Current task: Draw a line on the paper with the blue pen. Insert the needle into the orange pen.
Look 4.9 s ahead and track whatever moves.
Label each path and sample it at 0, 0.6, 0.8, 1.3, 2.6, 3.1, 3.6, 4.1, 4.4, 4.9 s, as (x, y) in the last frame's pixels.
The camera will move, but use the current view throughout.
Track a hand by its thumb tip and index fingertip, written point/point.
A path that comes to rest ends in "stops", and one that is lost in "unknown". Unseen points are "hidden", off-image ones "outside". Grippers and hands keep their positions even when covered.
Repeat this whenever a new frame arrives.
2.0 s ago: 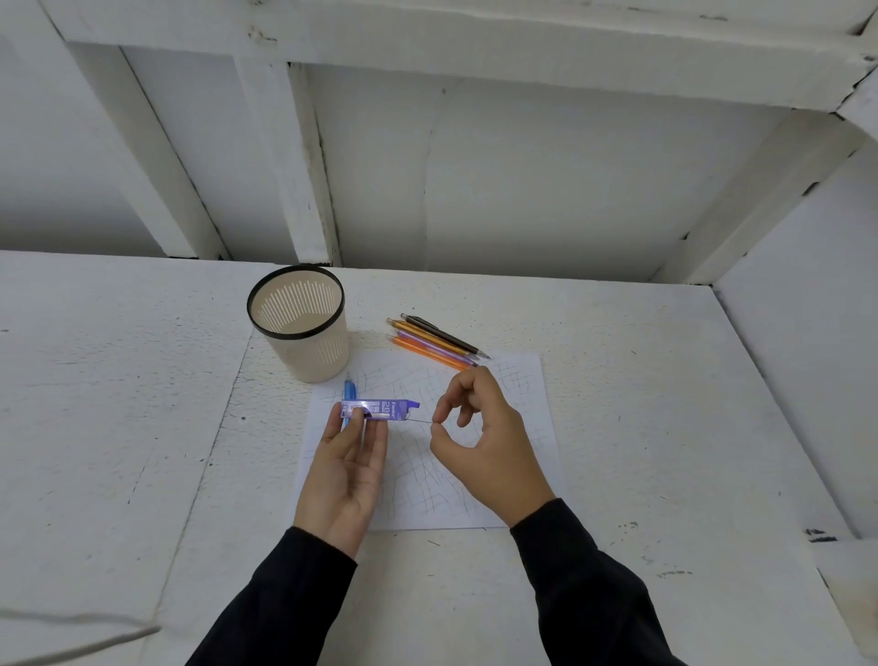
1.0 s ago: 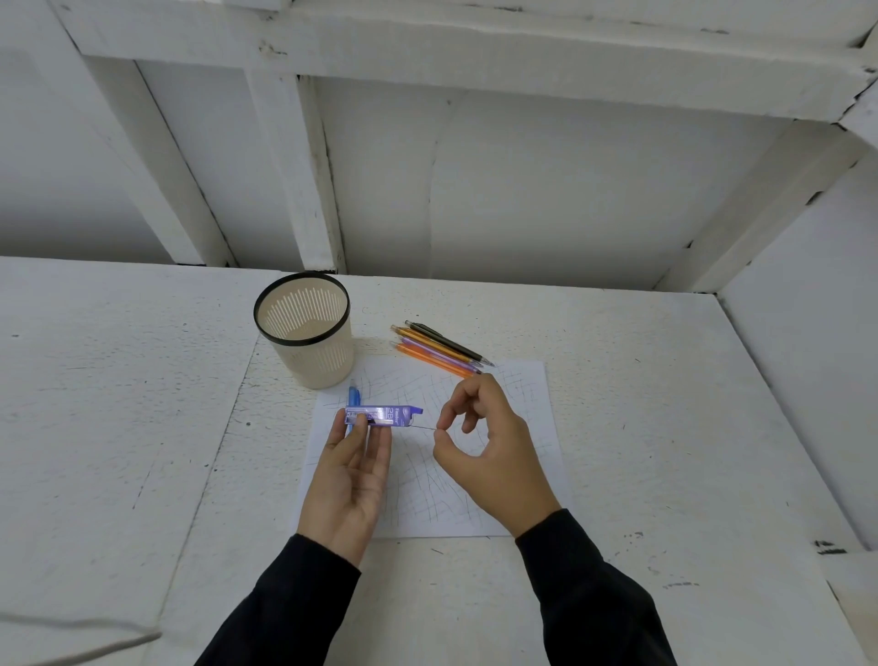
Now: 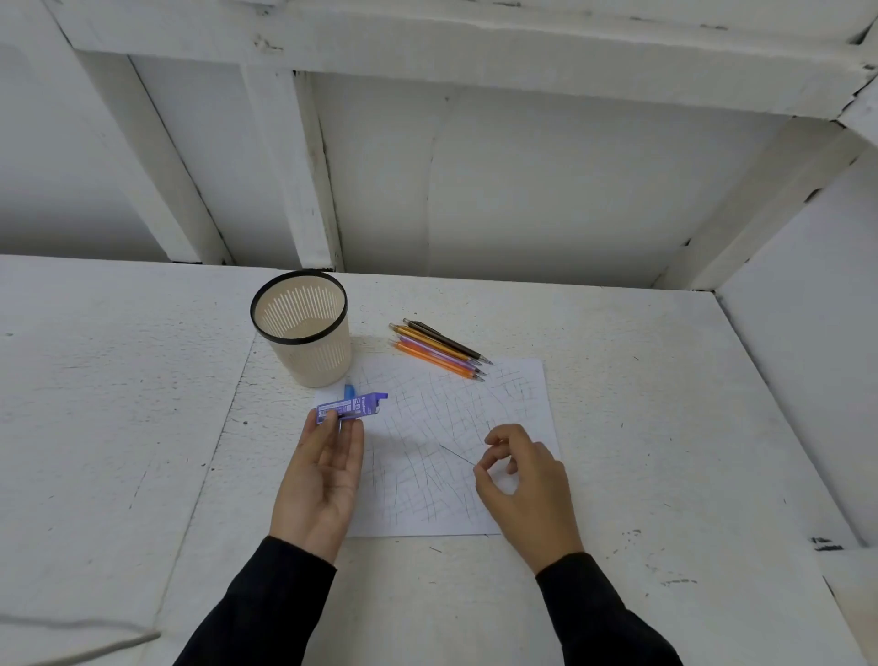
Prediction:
purple pencil lead case: (351, 406) (362, 406) (383, 416) (415, 435) hidden (373, 432) stops
orange mechanical pencil: (436, 361) (436, 361) (436, 361) (436, 361) (385, 420) (390, 426) (381, 433) (377, 434) (382, 436) (396, 453)
thin pencil lead: (458, 456) (454, 455) (454, 455) (454, 455) (454, 455) (454, 455) (454, 454) (453, 454) (452, 453) (442, 408)
small clear pencil cap: hidden hidden hidden hidden (364, 368) (459, 390) (458, 404) (457, 417) (457, 417) hidden
left hand: (338, 416)/(329, 405) (345, 415)/(338, 403) (362, 422)/(355, 406) (398, 450)/(407, 440) (373, 388)/(384, 362) (406, 425)/(416, 410) (402, 440)/(408, 413) (394, 440)/(396, 414) (408, 437)/(413, 415) (418, 436)/(436, 422)
right hand: (471, 469)/(481, 445) (452, 453)/(454, 427) (431, 448)/(435, 403) (435, 429)/(430, 406) (403, 442)/(392, 442) (456, 386)/(456, 393) (427, 421)/(422, 410) (462, 437)/(465, 433) (451, 476)/(459, 468) (452, 393)/(442, 391)

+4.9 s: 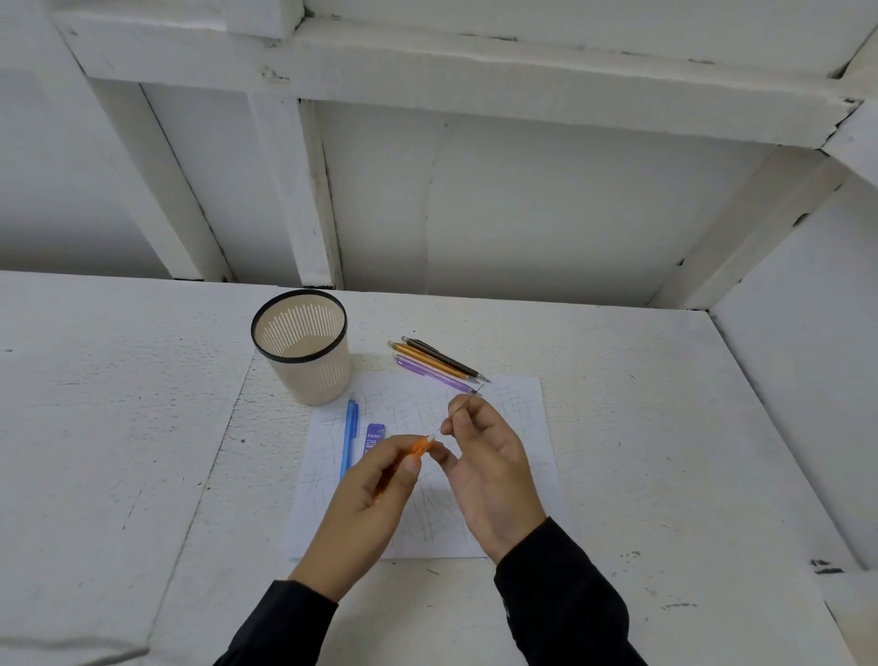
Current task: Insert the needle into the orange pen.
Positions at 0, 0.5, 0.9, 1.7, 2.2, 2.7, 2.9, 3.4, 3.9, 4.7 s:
orange mechanical pencil: (394, 474) (395, 474) (394, 475) (384, 458) (381, 459) (380, 458) (381, 458) (381, 458) (342, 434) (343, 441)
small clear pencil cap: hidden hidden hidden hidden hidden (422, 405) (417, 411) (411, 422) (272, 413) (271, 422)
left hand: (416, 456)/(434, 441) (418, 454)/(438, 440) (418, 455)/(439, 439) (399, 442)/(419, 428) (397, 446)/(418, 426) (398, 441)/(420, 422) (399, 441)/(418, 423) (399, 440)/(416, 423) (272, 396)/(306, 436) (274, 404)/(301, 441)
right hand: (451, 413)/(440, 411) (443, 415)/(438, 418) (442, 424)/(433, 422) (445, 416)/(436, 408) (454, 383)/(457, 367) (429, 399)/(419, 388) (430, 410)/(421, 398) (421, 421)/(407, 409) (453, 436)/(414, 454) (442, 440)/(403, 450)

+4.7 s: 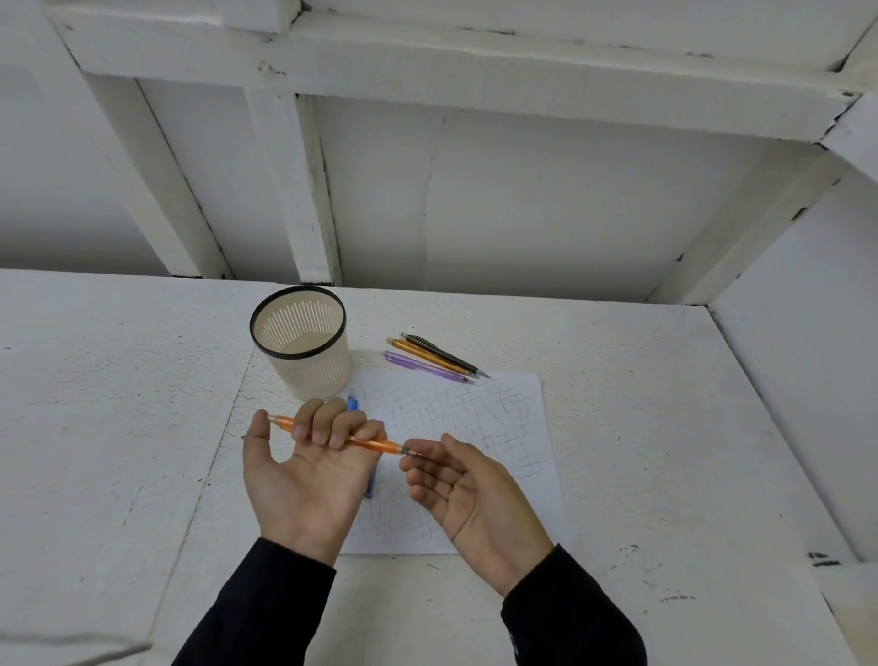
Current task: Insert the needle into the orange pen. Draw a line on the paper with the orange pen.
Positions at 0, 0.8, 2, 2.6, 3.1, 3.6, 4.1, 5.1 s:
purple pencil lead case: (370, 481) (370, 481) (370, 481) (370, 481) (370, 481) (370, 481) (370, 481) (366, 451)
orange mechanical pencil: (343, 437) (403, 425) (575, 370) (574, 371) (579, 368) (440, 428) (394, 461) (394, 461)
small clear pencil cap: (270, 417) (380, 386) (615, 362) (615, 354) (618, 346) (444, 377) (394, 405) hidden
left hand: (273, 400)/(301, 436) (412, 415)/(375, 362) (454, 458)/(428, 414) (455, 458)/(428, 412) (455, 458)/(428, 411) (377, 447)/(372, 428) (354, 450)/(334, 447) (382, 466)/(354, 453)
right hand: (442, 435)/(402, 445) (399, 477)/(400, 461) (536, 377)/(534, 382) (539, 378)/(538, 388) (543, 377)/(542, 386) (417, 457)/(435, 426) (384, 463)/(402, 430) (357, 437)/(371, 402)

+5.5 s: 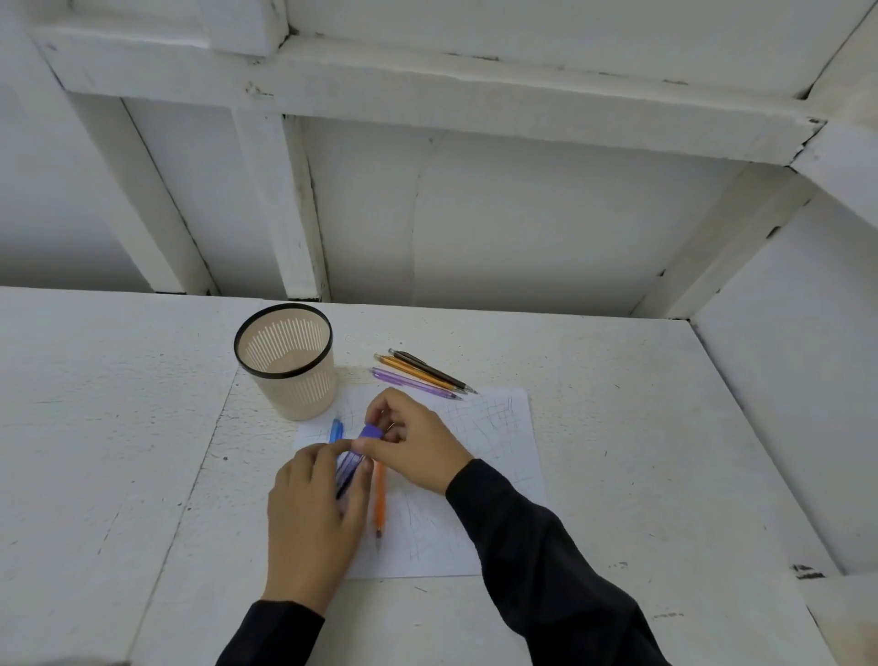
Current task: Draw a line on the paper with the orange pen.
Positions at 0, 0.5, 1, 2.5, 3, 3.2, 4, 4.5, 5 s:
purple pencil lead case: (357, 460) (371, 434) (356, 416) (359, 420) (355, 429) (353, 430) (351, 431) (350, 432) (342, 429)
thin pencil lead: hidden hidden hidden hidden (399, 442) (398, 442) (396, 442) (401, 443) (459, 484)
left hand: (368, 466)/(349, 446) (363, 433)/(358, 413) (341, 414)/(315, 372) (342, 419)/(319, 371) (339, 428)/(324, 394) (336, 427)/(325, 396) (333, 429)/(324, 402) (332, 431)/(328, 406) (333, 449)/(341, 420)
right hand: (354, 442)/(361, 421) (406, 430)/(397, 414) (396, 441)/(383, 424) (400, 449)/(391, 432) (405, 441)/(411, 424) (404, 439)/(417, 418) (403, 446)/(421, 416) (411, 446)/(420, 418) (465, 492)/(474, 464)

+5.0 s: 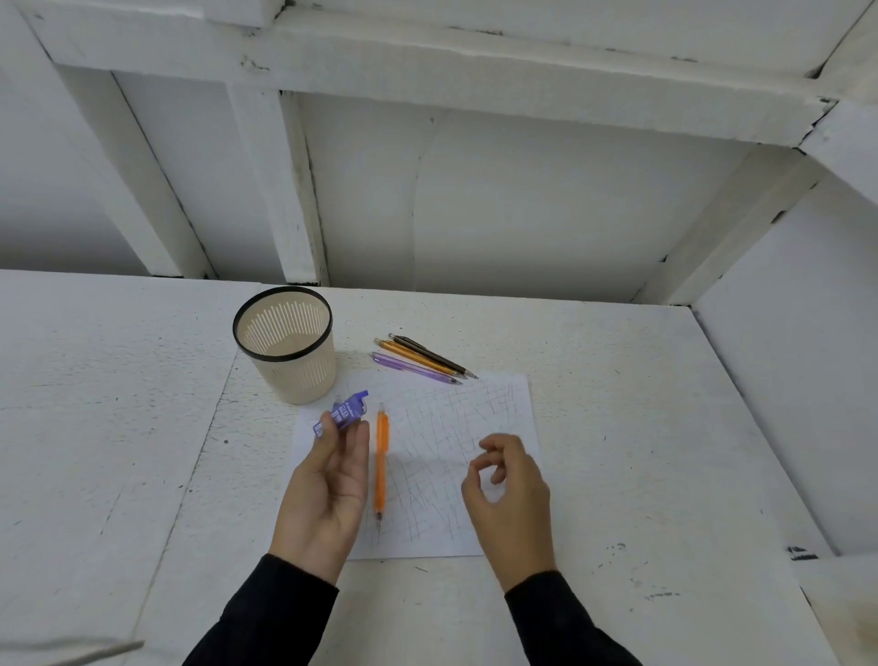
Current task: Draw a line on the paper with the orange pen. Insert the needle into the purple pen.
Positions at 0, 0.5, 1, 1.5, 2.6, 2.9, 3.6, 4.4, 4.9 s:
purple pencil lead case: (343, 412) (401, 438) (404, 465) (382, 457) hidden hidden (367, 482) stops
purple mechanical pencil: (416, 368) (416, 368) (416, 368) (416, 373) (378, 434) (364, 438) (358, 438) (343, 452) (374, 473)
thin pencil lead: (460, 467) (452, 474) (443, 481) (443, 481) (443, 481) (443, 481) (443, 481) (428, 480) (434, 425)
small clear pencil cap: hidden hidden hidden hidden (423, 420) (422, 426) (420, 433) (449, 443) (449, 443)
left hand: (335, 430)/(342, 404) (387, 441)/(392, 422) (409, 460)/(395, 447) (398, 463)/(386, 445) (396, 444)/(398, 416) (383, 460)/(388, 419) (374, 468)/(384, 427) (368, 449)/(368, 426) (399, 462)/(404, 441)
right hand: (465, 475)/(475, 447) (416, 451)/(420, 403) (430, 399)/(425, 382) (432, 379)/(441, 362) (423, 415)/(423, 410) (422, 429)/(422, 425) (422, 433)/(423, 430) (429, 527)/(433, 509) (442, 407)/(435, 405)

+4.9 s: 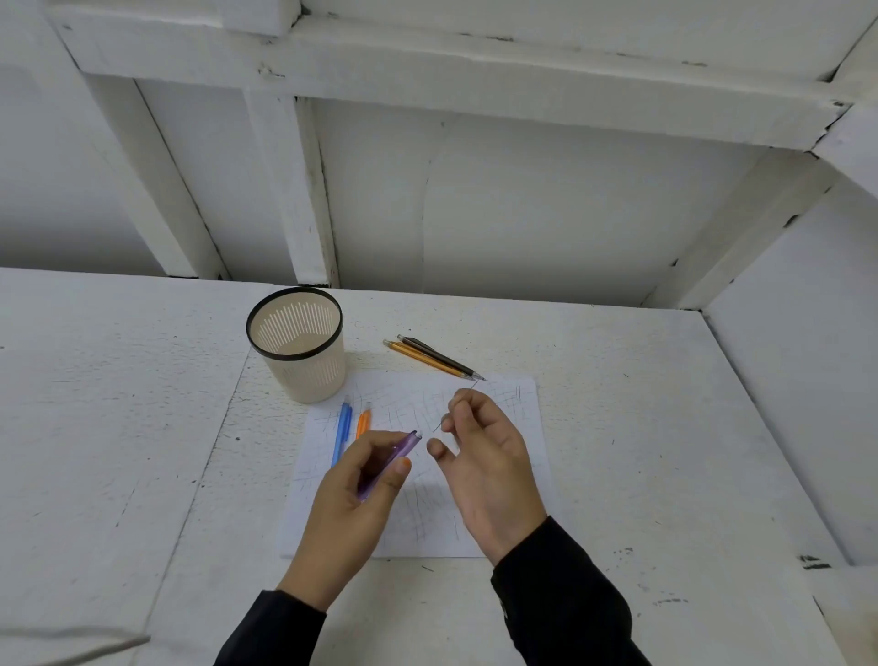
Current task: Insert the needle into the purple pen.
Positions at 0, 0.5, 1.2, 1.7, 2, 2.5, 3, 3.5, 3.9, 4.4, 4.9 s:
purple mechanical pencil: (383, 470) (386, 472) (387, 470) (371, 459) (373, 460) (378, 465) (377, 466) (373, 460) (329, 426) (332, 433) (347, 439)
thin pencil lead: (442, 424) (438, 425) (422, 429) hidden hidden hidden hidden hidden hidden hidden hidden
small clear pencil cap: (457, 444) (457, 444) (457, 444) (457, 444) (455, 443) (420, 425) (417, 429) (411, 423) (258, 406) (259, 420) (276, 412)
left hand: (407, 461)/(412, 441) (412, 463)/(419, 442) (413, 461)/(420, 442) (395, 446)/(397, 431) (392, 455)/(396, 434) (402, 453)/(405, 437) (403, 453)/(406, 434) (402, 444)/(405, 430) (256, 390)/(294, 429) (263, 403)/(298, 442) (275, 396)/(308, 437)
right hand: (450, 407)/(443, 405) (447, 407)/(440, 403) (429, 428)/(416, 421) (450, 441)/(449, 435) (463, 444)/(453, 434) (429, 415)/(440, 403) (424, 421)/(433, 410) (427, 423)/(420, 414) (433, 444)/(401, 464) (438, 435)/(399, 455) (416, 440)/(400, 460)

